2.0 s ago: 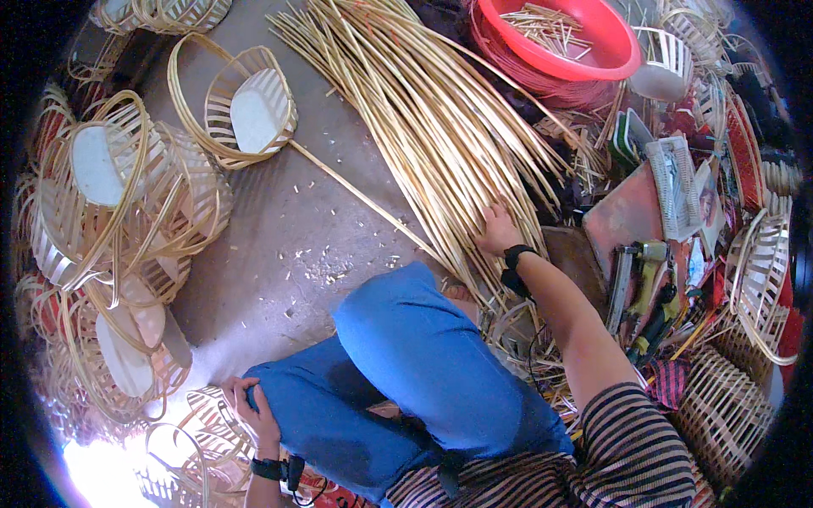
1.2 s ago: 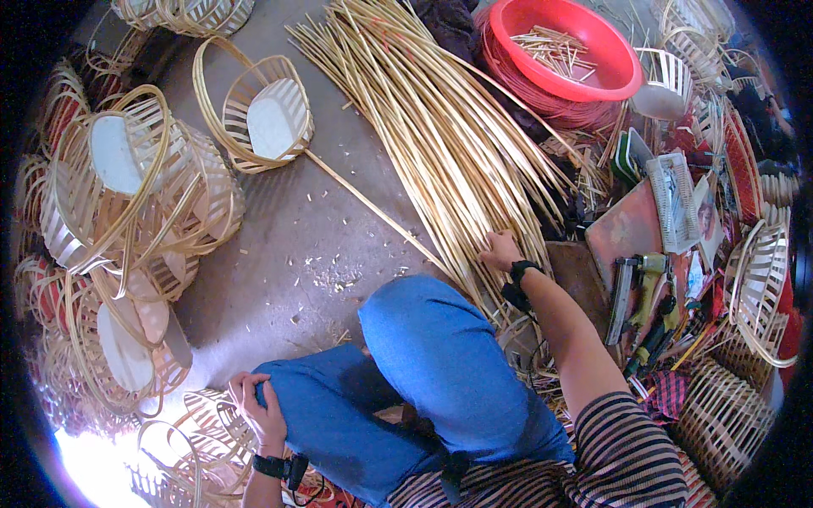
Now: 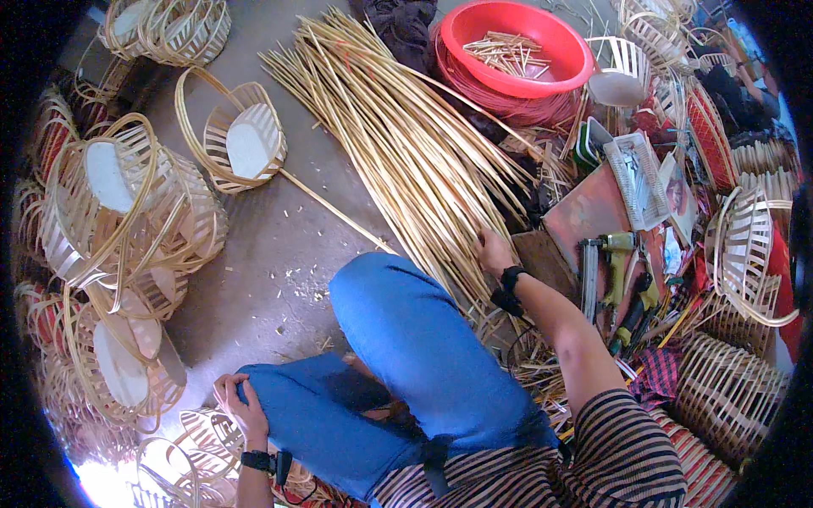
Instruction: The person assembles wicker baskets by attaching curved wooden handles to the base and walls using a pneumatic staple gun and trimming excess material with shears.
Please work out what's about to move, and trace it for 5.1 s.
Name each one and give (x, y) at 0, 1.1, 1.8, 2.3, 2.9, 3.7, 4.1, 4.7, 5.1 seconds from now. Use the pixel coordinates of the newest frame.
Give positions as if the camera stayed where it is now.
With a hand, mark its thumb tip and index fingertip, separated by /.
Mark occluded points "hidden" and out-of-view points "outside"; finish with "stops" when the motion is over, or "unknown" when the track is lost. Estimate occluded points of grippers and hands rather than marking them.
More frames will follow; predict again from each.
oval slatted wicker basket: (218, 438) (218, 438) (218, 438) (218, 438) (218, 438) (258, 409) (233, 416) (175, 430) (439, 416)
long wooden handle strip: hidden (506, 233) (247, 338) (287, 305) (353, 45) (302, 60) (362, 99) (426, 42) (327, 174)
left hand: (253, 374)/(251, 371) (256, 336)/(252, 326) (224, 364)/(211, 371) (285, 329)/(285, 339) (273, 399)/(257, 394) (287, 328)/(289, 323) (325, 271)/(315, 261) (163, 442)/(146, 415) (457, 332)/(416, 313)
right hand: (480, 234)/(485, 231) (578, 337)/(578, 334) (434, 182)/(451, 162) (456, 201)/(468, 204) (518, 148)/(522, 152) (573, 227)/(564, 229) (567, 255)/(565, 252) (562, 275)/(555, 266) (528, 369)/(513, 353)

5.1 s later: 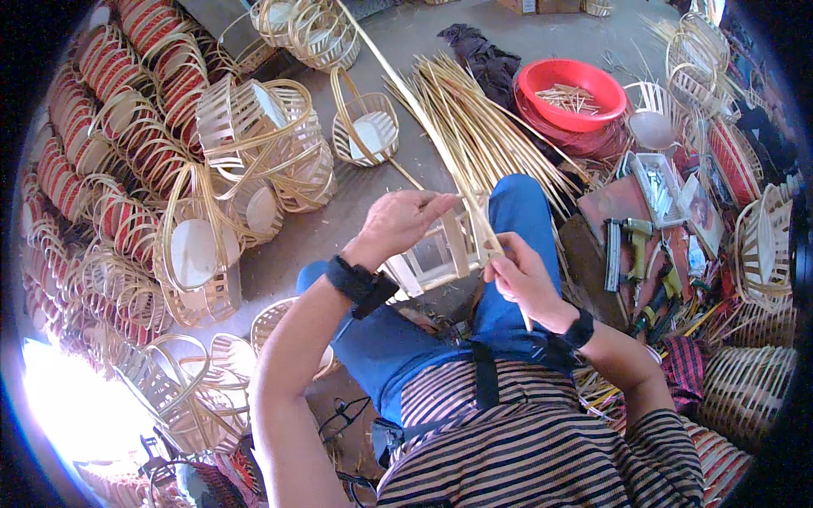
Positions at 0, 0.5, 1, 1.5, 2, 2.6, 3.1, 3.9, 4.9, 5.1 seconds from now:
oval slatted wicker basket: (432, 251) (433, 253) (441, 257) (440, 260) (436, 273) (435, 279) (436, 277) (436, 295) (441, 284) (441, 265)
long wooden handle strip: (413, 104) (370, 133) (320, 114) (332, 139) (369, 152) (404, 157) (406, 161) (391, 157) (373, 159) (317, 115)
yellow and black pneumatic nail gun: (661, 302) (661, 302) (661, 302) (669, 286) (629, 273) (544, 312) (538, 315) (540, 269) (596, 249) (645, 267)
left hand: (453, 189)/(438, 197) (436, 205)/(402, 172) (418, 263)/(401, 195) (415, 260)/(401, 192) (455, 252)/(428, 181) (479, 245)/(445, 170) (479, 247)/(447, 171) (474, 265)/(414, 188) (449, 261)/(395, 190) (382, 228)/(337, 179)
right hand: (499, 248)/(492, 239) (465, 296)/(464, 307) (595, 259)/(600, 258) (658, 279)/(679, 282) (626, 286)/(623, 267) (548, 332)/(541, 311) (546, 331)/(537, 309) (548, 289)/(538, 254) (596, 269)/(587, 244) (648, 285)/(660, 263)

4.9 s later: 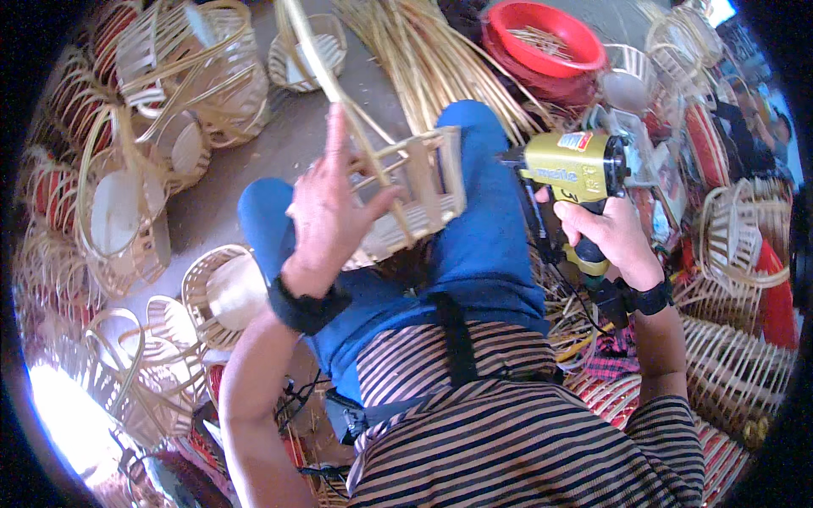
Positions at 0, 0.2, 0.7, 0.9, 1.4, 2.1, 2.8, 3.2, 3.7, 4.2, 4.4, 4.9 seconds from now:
oval slatted wicker basket: (394, 201) (371, 187) (374, 203) (367, 201) (359, 186) (375, 189) (373, 181) (395, 171) (404, 167) (415, 166) (374, 175) (369, 179)
long wooden handle strip: (318, 63) (260, 14) outside outside (65, 178) (84, 105) (251, 68) (352, 53) outside outside (236, 11) (214, 76)
yellow and black pneumatic nail gun: (572, 180) (605, 214) (635, 230) (639, 233) (654, 247) stops
left hand: (398, 182)/(340, 97) (321, 142)/(273, 87) outside outside (112, 190)/(157, 205) (139, 166)/(188, 197) (171, 161)/(188, 201) (162, 175)/(176, 203) outside outside (482, 92)/(469, 73) (509, 96)/(483, 82)
right hand: (566, 203)/(556, 177) (606, 232)/(619, 214) (611, 216)/(630, 202) (557, 184)/(569, 146) (422, 241)/(420, 231) unknown

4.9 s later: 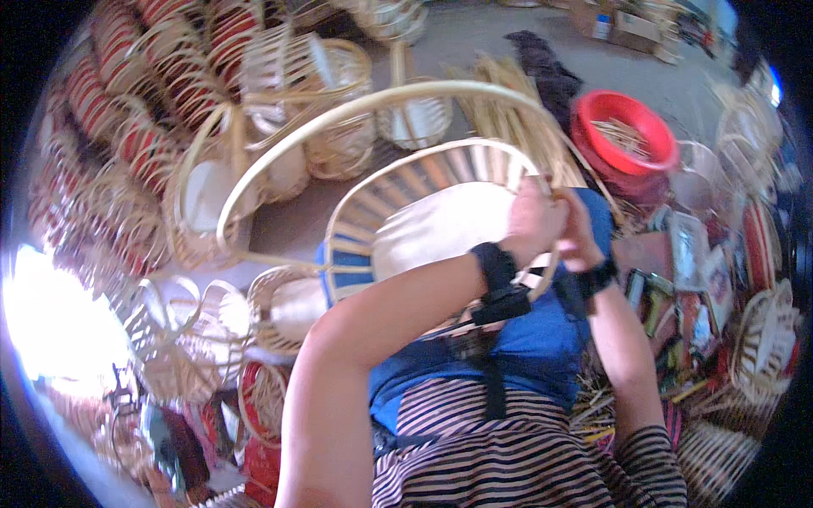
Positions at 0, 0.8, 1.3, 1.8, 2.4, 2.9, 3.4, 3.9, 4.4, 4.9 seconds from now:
oval slatted wicker basket: (438, 239) (459, 259) (457, 250) (469, 255) (469, 256) (473, 256) (479, 262) (477, 258) (473, 282) (473, 283)
long wooden handle strip: (330, 117) (433, 108) (422, 118) (442, 116) (445, 119) (442, 118) (466, 139) (466, 141) (444, 111) (447, 110)
yellow and black pneumatic nail gun: (667, 350) (667, 350) (667, 350) (673, 350) (691, 334) (557, 339) (529, 333) (516, 330) (529, 316) (510, 310)
left hand: (568, 191)/(551, 174) (477, 225)/(481, 234) (452, 256)/(459, 183) (478, 256)/(484, 186) (487, 257)/(496, 187) (491, 260)/(498, 187) (508, 258)/(513, 187) (507, 255)/(513, 185) (500, 275)/(460, 186) (503, 278)/(470, 193)
right hand: (567, 177)/(550, 180) (474, 291)/(455, 297) (450, 273)/(437, 289) (665, 329)/(671, 330) (678, 334)/(682, 329) (567, 361)/(569, 336) (557, 350)/(559, 335) (554, 339)/(549, 316) (570, 316)/(568, 285) (558, 306)/(552, 278)

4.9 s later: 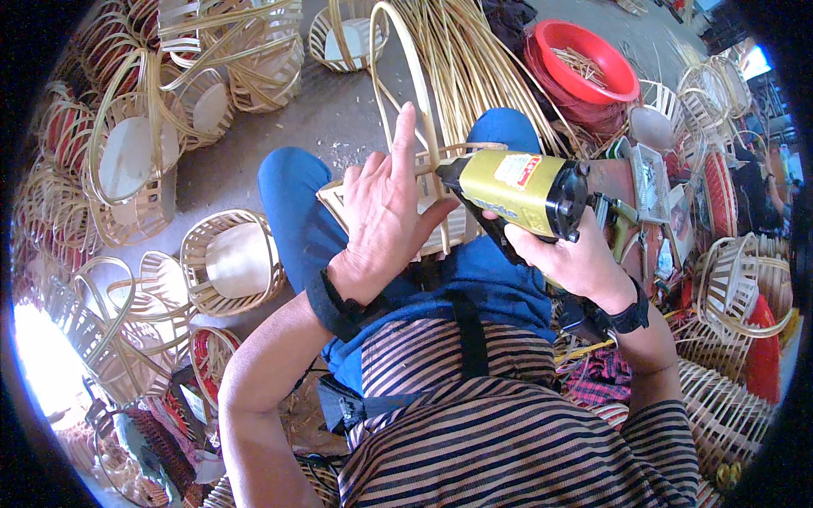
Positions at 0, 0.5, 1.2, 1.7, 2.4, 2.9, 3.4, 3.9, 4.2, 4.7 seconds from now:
oval slatted wicker basket: (417, 203) (407, 195) (369, 173) (392, 149) (328, 211) (342, 211) (333, 221) (361, 203) (390, 187) (395, 193)
long wooden handle strip: (385, 10) (379, 7) outside outside (233, 71) (245, 50) (236, 47) (273, 39) (333, 29) (339, 34)
long wooden handle strip: hidden hidden hidden hidden hidden hidden hidden (494, 148) (502, 118) (342, 44)
yellow and black pneumatic nail gun: (518, 197) (606, 213) (619, 253) (631, 265) stops
left hand: (451, 197)/(410, 99) (364, 197)/(339, 128) (465, 167)/(467, 154) (350, 163)/(357, 138) (241, 215)/(249, 207) (252, 200)/(252, 211) (253, 210)/(253, 219) (305, 174)/(305, 174) (375, 132)/(367, 147) (404, 136)/(407, 135)
right hand: (521, 224)/(512, 193) (595, 225)/(594, 206) (609, 260)/(620, 252) (611, 230)/(627, 221) (506, 214)/(510, 199) (493, 211)/(503, 205) (476, 205)/(489, 201) (519, 231)/(522, 224) (532, 288)/(528, 288) (422, 289)/(438, 281)

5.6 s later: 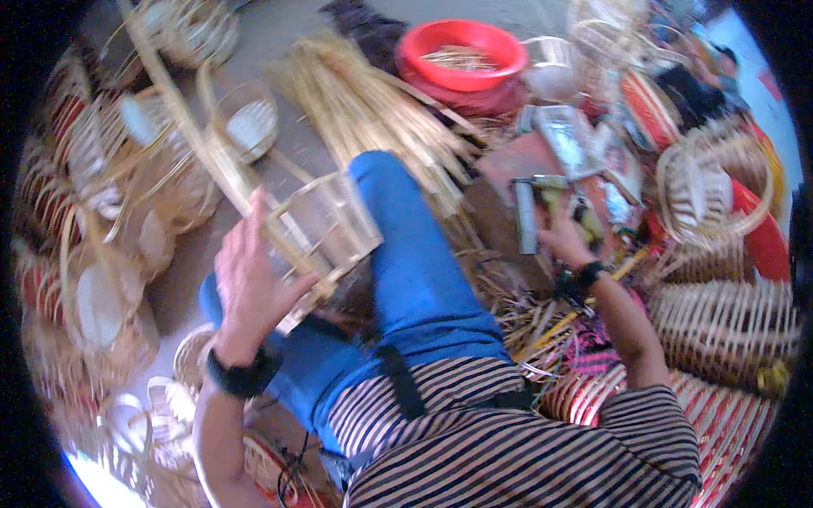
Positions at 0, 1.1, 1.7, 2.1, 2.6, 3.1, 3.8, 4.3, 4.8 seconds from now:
oval slatted wicker basket: (315, 244) (323, 242) (326, 242) (327, 242) (338, 254) (336, 252) (282, 277) (304, 189) (330, 183)
long wooden handle strip: (213, 142) (250, 139) (253, 137) (256, 136) (242, 113) (233, 119) (151, 177) (194, 194) (216, 344)
long wooden handle strip: (188, 124) (264, 145) (271, 147) (275, 148) (275, 128) (267, 136) (154, 161) (106, 222) (117, 264)
yellow and black pneumatic nail gun: (587, 222) (443, 268) (424, 268) (431, 257) (388, 203) (411, 203) (598, 249) (598, 247) hidden
left hand: (321, 265)/(273, 175) (347, 235)/(288, 145) unknown
right hand: (528, 216)/(540, 208) (471, 289)/(456, 265) (450, 284)/(430, 262) (451, 276)/(435, 251) (411, 227)/(391, 193) (433, 223)/(414, 192) (598, 255)/(615, 235) (545, 197)/(557, 187) (519, 197)/(513, 192)

